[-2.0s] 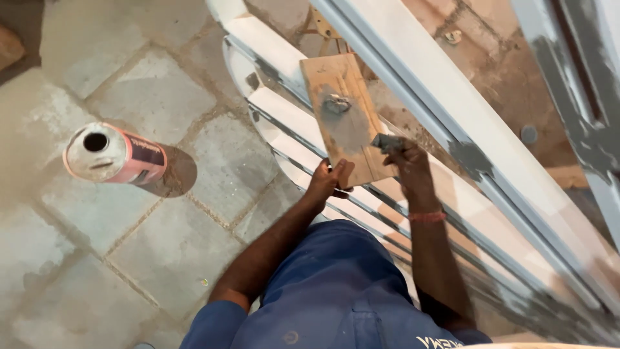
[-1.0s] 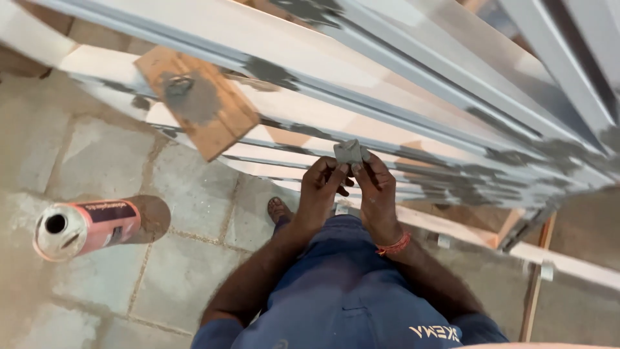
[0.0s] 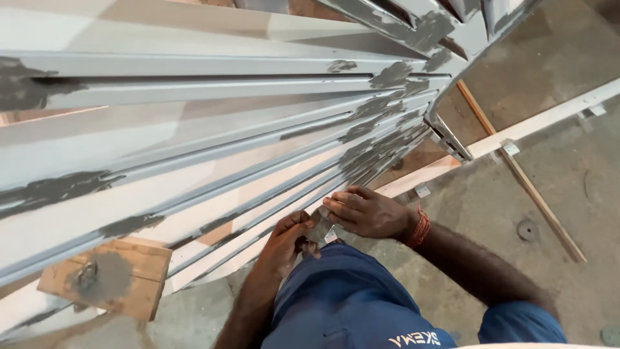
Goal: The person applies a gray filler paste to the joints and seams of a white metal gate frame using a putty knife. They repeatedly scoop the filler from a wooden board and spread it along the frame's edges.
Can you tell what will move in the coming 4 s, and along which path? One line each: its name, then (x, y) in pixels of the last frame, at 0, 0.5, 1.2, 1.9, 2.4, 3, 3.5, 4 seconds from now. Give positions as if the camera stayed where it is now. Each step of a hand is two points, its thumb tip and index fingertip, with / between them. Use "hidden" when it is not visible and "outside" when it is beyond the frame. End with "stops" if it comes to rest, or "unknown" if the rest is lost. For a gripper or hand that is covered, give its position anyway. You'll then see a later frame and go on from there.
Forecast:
small flat putty knife: (321, 222) (306, 213) (351, 227) (337, 243) (339, 239) (336, 241) (338, 241) (336, 246)
left hand: (308, 221)/(310, 228) (296, 214)/(298, 222) (343, 234)/(347, 237) (331, 250)/(335, 254) (333, 247)/(336, 249) (330, 247)/(335, 251) (334, 248)/(338, 252) (332, 253)/(336, 255)
right hand: (344, 222)/(329, 211) (430, 119)/(431, 111) (461, 71)/(470, 18) (468, 74)/(490, 23) (457, 87)/(463, 10) (429, 89)/(463, 14) (451, 91)/(462, 18) (415, 69)/(444, 1)

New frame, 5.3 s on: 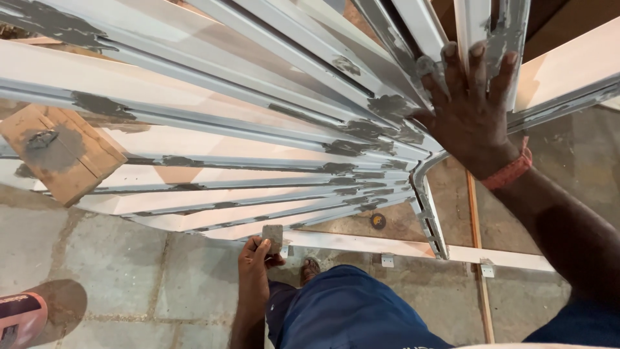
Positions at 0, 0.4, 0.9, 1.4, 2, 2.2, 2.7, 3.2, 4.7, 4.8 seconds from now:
right hand: (415, 120)/(428, 68) (414, 131)/(443, 91) (389, 124)/(424, 70) (395, 132)/(425, 94) (401, 119)/(432, 73) (406, 130)/(443, 79) (386, 130)/(424, 79) (393, 136)/(420, 92) (392, 139)/(426, 93) (393, 133)/(425, 93)

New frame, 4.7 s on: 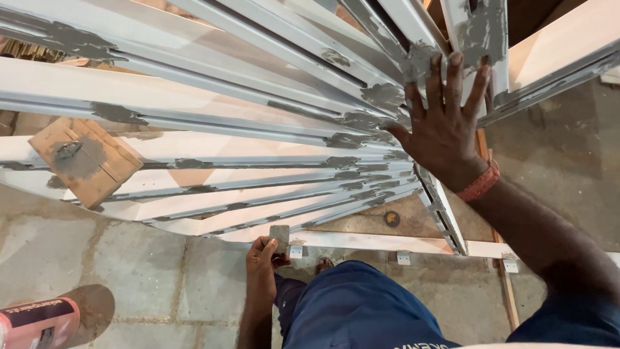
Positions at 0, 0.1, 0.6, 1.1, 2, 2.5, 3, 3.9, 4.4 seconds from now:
small flat putty knife: (279, 238) (279, 239) (279, 237) (280, 240) (279, 237) (280, 239) (279, 239) (309, 225) (271, 232)
left hand: (273, 242)/(275, 247) (273, 242)/(275, 246) (272, 241)/(275, 245) (273, 243)/(275, 248) (273, 241)/(276, 247) (274, 241)/(277, 247) (273, 242)/(276, 247) (304, 233)/(306, 237) (268, 245)/(274, 244)
right hand: (385, 131)/(415, 83) (387, 125)/(415, 83) (395, 126)/(420, 91) (392, 115)/(416, 76) (396, 126)/(417, 90) (401, 116)/(424, 77) (403, 115)/(432, 85) (372, 219)/(389, 198) (314, 240)/(318, 215)

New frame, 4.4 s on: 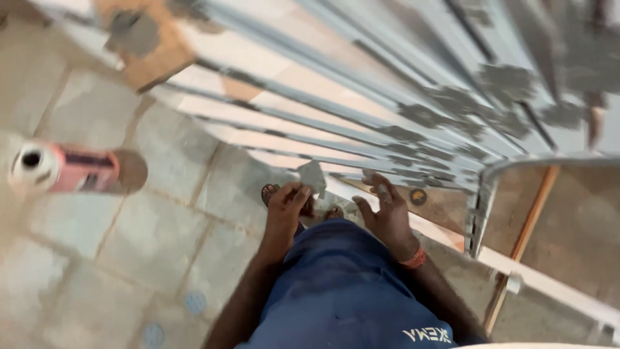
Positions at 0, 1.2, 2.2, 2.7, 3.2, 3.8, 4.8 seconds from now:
small flat putty knife: (312, 177) (177, 66) (131, 29) (206, 64) (352, 134) (573, 90) (574, 57)
left hand: (305, 189)/(311, 190) (156, 138)/(164, 135) (153, 84)/(162, 90) (160, 87)/(174, 91) (159, 131)/(185, 138) (227, 138)/(233, 139) (243, 153)/(246, 156)
right hand: (353, 199)/(366, 177) (179, 72)/(179, 66) (142, 29)/(140, 37) (212, 70)/(209, 61) (363, 144)/(369, 135) (551, 99)/(572, 92) (535, 83)/(547, 70)

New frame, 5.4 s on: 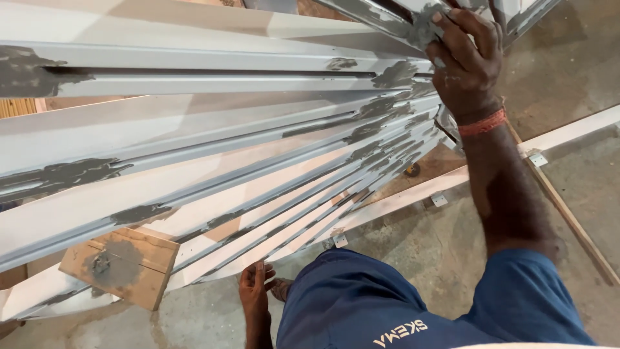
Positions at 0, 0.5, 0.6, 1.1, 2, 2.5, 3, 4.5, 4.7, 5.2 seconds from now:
small flat putty knife: (429, 26) (447, 37) (441, 23) (429, 58) (442, 46) (449, 54) (438, 52) (467, 47) (471, 82) (360, 174)
left hand: (259, 264)/(263, 264) (261, 259)/(263, 259) (262, 262)/(264, 262) (260, 263)/(264, 264) (260, 261)/(263, 261) (267, 255)/(271, 257) (263, 259)/(266, 260) (266, 256)/(269, 256) (270, 253)/(273, 253) (241, 230)/(241, 227)
right hand: (432, 40)/(432, 46) (444, 46)/(442, 47) (444, 34)/(442, 36) (434, 64)/(434, 60) (443, 56)/(443, 56) (449, 59)/(449, 56) (442, 58)/(440, 51) (463, 55)/(465, 51) (458, 100)/(464, 90) (369, 174)/(368, 169)

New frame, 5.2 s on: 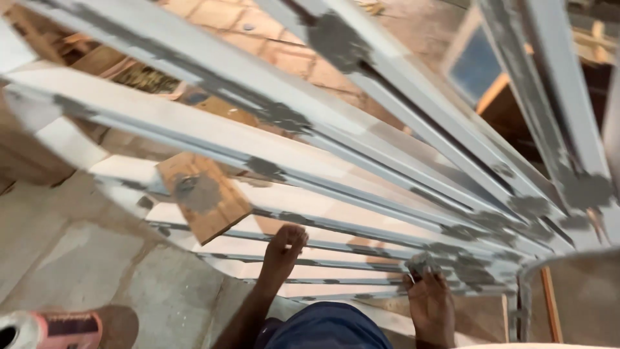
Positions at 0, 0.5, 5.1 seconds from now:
small flat putty knife: (420, 265) (402, 266) outside
left hand: (304, 236)/(302, 234) (261, 114)/(252, 96) unknown
right hand: (428, 271)/(432, 265) (409, 270)/(412, 261) outside

